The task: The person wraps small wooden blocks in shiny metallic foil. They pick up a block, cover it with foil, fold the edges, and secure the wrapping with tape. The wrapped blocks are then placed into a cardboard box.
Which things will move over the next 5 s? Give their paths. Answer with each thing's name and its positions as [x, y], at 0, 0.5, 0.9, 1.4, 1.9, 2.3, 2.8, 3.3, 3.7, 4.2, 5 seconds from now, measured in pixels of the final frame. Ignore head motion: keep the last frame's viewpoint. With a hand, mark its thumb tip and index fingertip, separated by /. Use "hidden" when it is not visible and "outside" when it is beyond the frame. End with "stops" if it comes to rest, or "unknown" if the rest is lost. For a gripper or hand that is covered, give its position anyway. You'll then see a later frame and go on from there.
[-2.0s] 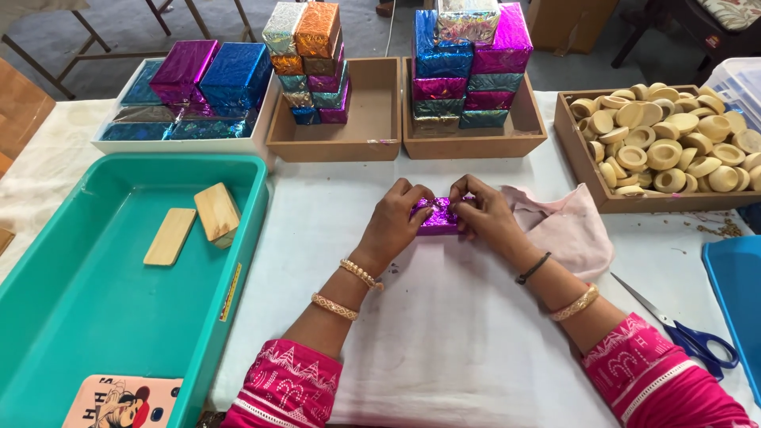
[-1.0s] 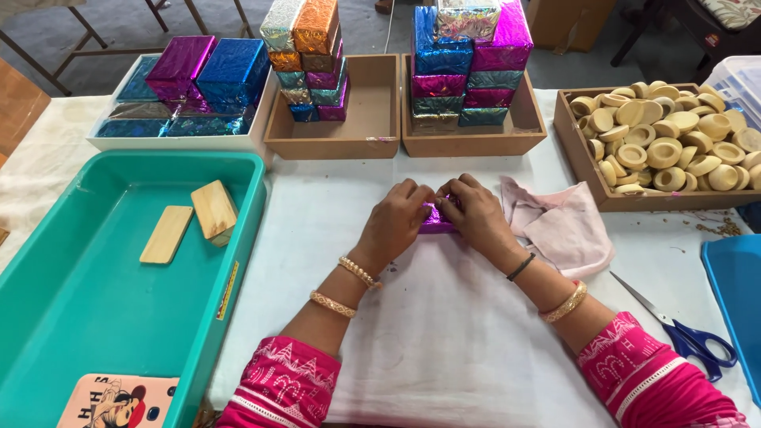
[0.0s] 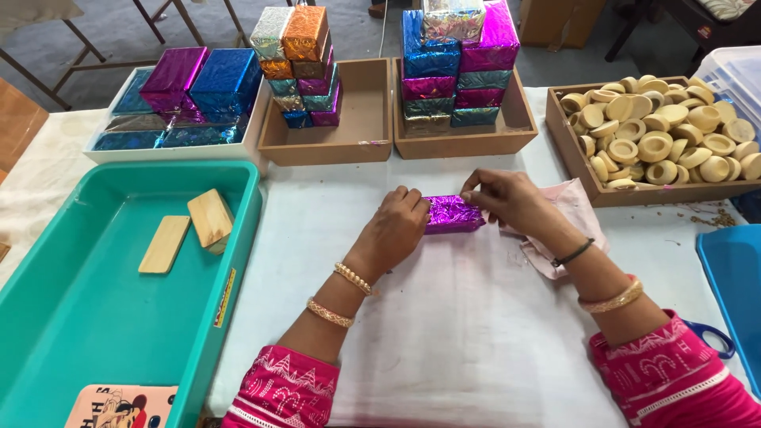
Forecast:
purple foil-wrapped block: [445, 214] [446, 216] [446, 216] [447, 215] [446, 217] [446, 221] [437, 201] [440, 193] [447, 195] [441, 204] [439, 206]
left hand: [425, 215]/[423, 212] [425, 209]/[424, 200] [431, 223]/[431, 200] [433, 225]/[427, 199] [434, 237]/[425, 189] [434, 250]/[426, 199] [425, 230]/[411, 195] [435, 221]/[413, 187] [440, 223]/[420, 184] [444, 232]/[427, 192] [430, 202]/[421, 180]
right hand: [463, 197]/[465, 200] [483, 198]/[483, 194] [481, 197]/[481, 193] [495, 188]/[498, 182] [517, 181]/[515, 173] [491, 210]/[488, 194] [481, 198]/[480, 182] [452, 199]/[447, 179] [463, 200]/[461, 177] [456, 221]/[453, 185] [452, 222]/[446, 186]

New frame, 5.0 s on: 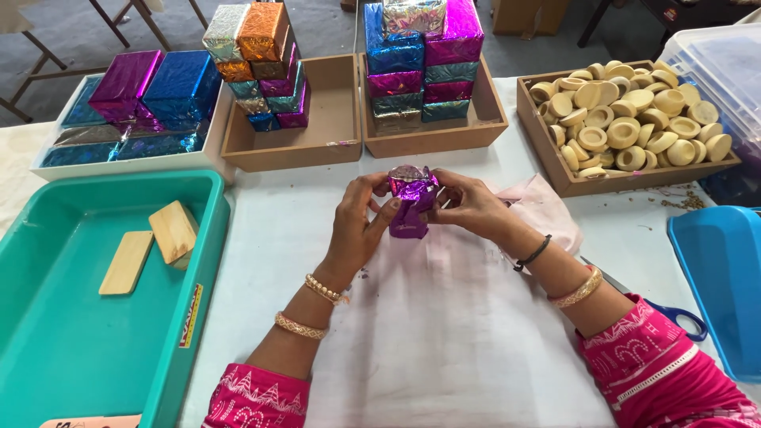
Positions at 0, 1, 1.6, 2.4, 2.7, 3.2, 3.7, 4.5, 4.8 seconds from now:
left hand: [400, 199]/[391, 176] [404, 208]/[394, 179] [406, 212]/[395, 180] [420, 212]/[400, 183] [422, 212]/[403, 183] [429, 222]/[413, 186] [431, 219]/[413, 183] [429, 207]/[413, 184] [422, 202]/[413, 191]
right hand: [425, 218]/[418, 181] [427, 212]/[421, 175] [428, 213]/[421, 177] [426, 218]/[418, 187] [429, 203]/[422, 175] [462, 167]/[454, 162] [452, 171]/[461, 157] [422, 194]/[424, 168] [430, 184]/[432, 162]

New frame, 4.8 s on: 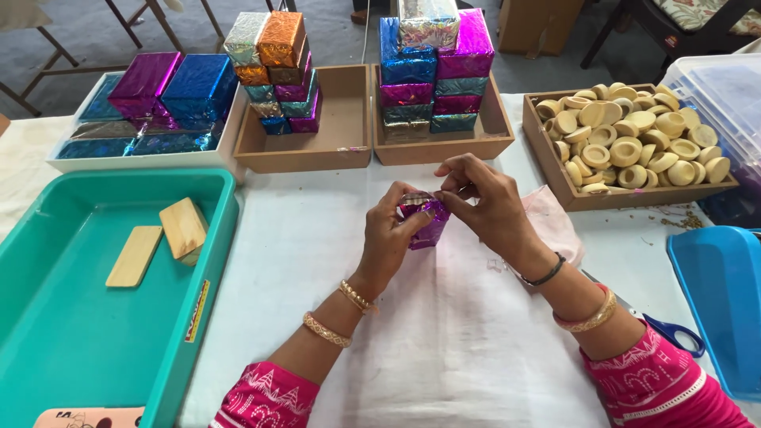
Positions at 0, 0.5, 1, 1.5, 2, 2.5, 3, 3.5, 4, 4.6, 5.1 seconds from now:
left hand: [430, 212]/[422, 201] [425, 201]/[415, 203] [417, 197]/[409, 204] [405, 191]/[410, 194] [405, 206]/[397, 206] [414, 209]/[411, 203] [406, 201]/[403, 201] [422, 219]/[420, 203] [432, 230]/[429, 207] [430, 231]/[430, 208] [423, 227]/[426, 211]
right hand: [439, 195]/[442, 174] [435, 218]/[439, 171] [425, 213]/[429, 189] [426, 224]/[408, 206] [428, 209]/[433, 185] [430, 213]/[430, 192] [428, 219]/[414, 202] [438, 208]/[433, 185] [431, 194]/[423, 163] [432, 195]/[424, 169] [437, 212]/[427, 182]

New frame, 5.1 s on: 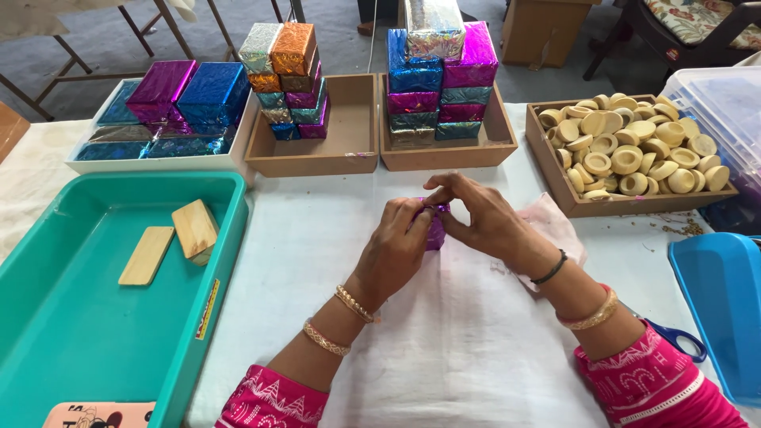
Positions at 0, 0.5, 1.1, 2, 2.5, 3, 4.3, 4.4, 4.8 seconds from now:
purple foil-wrapped block: [432, 225] [427, 227] [429, 224] [430, 192] stops
pale pink cloth: [548, 237] [548, 237] [548, 237] [553, 264] stops
left hand: [426, 229]/[429, 213] [422, 223]/[426, 193] [421, 224]/[433, 207] [422, 192]/[432, 173] [423, 189]/[431, 176] [423, 189]/[431, 179] [425, 197]/[435, 180] stops
right hand: [440, 214]/[431, 184] [435, 218]/[429, 194] [480, 248]/[479, 217] [542, 209]/[544, 197] outside outside outside [739, 377]/[739, 386] [494, 193]/[497, 193]

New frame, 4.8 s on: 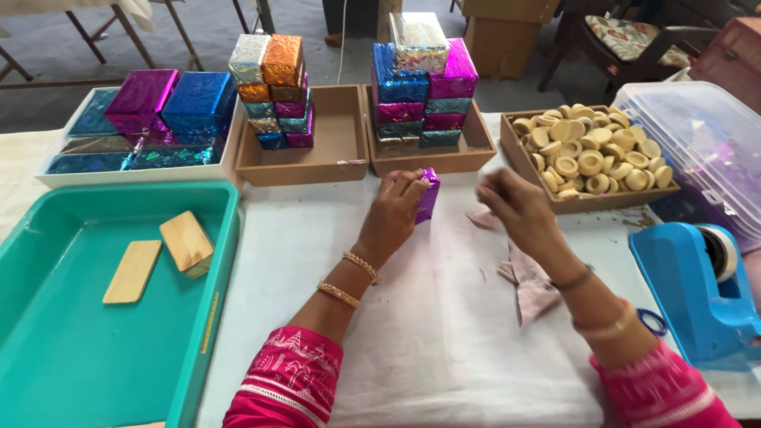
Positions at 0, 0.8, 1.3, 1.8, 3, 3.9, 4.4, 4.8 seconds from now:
purple foil-wrapped block: [424, 196] [425, 198] [425, 198] [417, 198] [406, 194] [414, 196] stops
left hand: [418, 201]/[427, 184] [422, 198]/[419, 186] [422, 195]/[424, 177] [425, 201]/[414, 168] [417, 198]/[410, 173] [425, 206]/[417, 177] stops
right hand: [481, 191]/[484, 191] [425, 179]/[438, 176] [431, 184]/[434, 173] [427, 189]/[422, 175] [422, 197]/[415, 166] [425, 172]/[428, 163] [423, 170]/[425, 163] [419, 180]/[421, 166]

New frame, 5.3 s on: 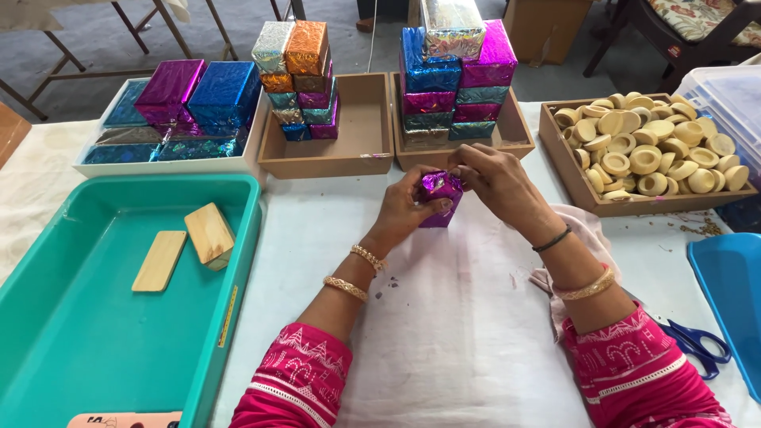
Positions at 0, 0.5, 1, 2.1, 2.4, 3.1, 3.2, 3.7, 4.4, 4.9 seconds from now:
purple foil-wrapped block: [440, 199] [440, 198] [443, 197] [447, 198] [445, 199] [444, 200] [444, 200] [456, 203] stops
left hand: [451, 204]/[442, 176] [449, 199]/[439, 174] [454, 199]/[442, 176] [457, 204]/[443, 177] [458, 204]/[443, 177] [459, 202]/[445, 178] [459, 203]/[445, 178] [466, 212]/[453, 181] [472, 219]/[460, 184] [471, 217]/[459, 179]
right hand: [455, 169]/[456, 164] [462, 164]/[470, 157] [553, 101]/[551, 100] [493, 128]/[501, 138] [468, 178]/[474, 162] [462, 176]/[465, 168] [461, 178]/[463, 169] [484, 159]/[483, 155] [478, 188]/[482, 164] [466, 176]/[466, 165]

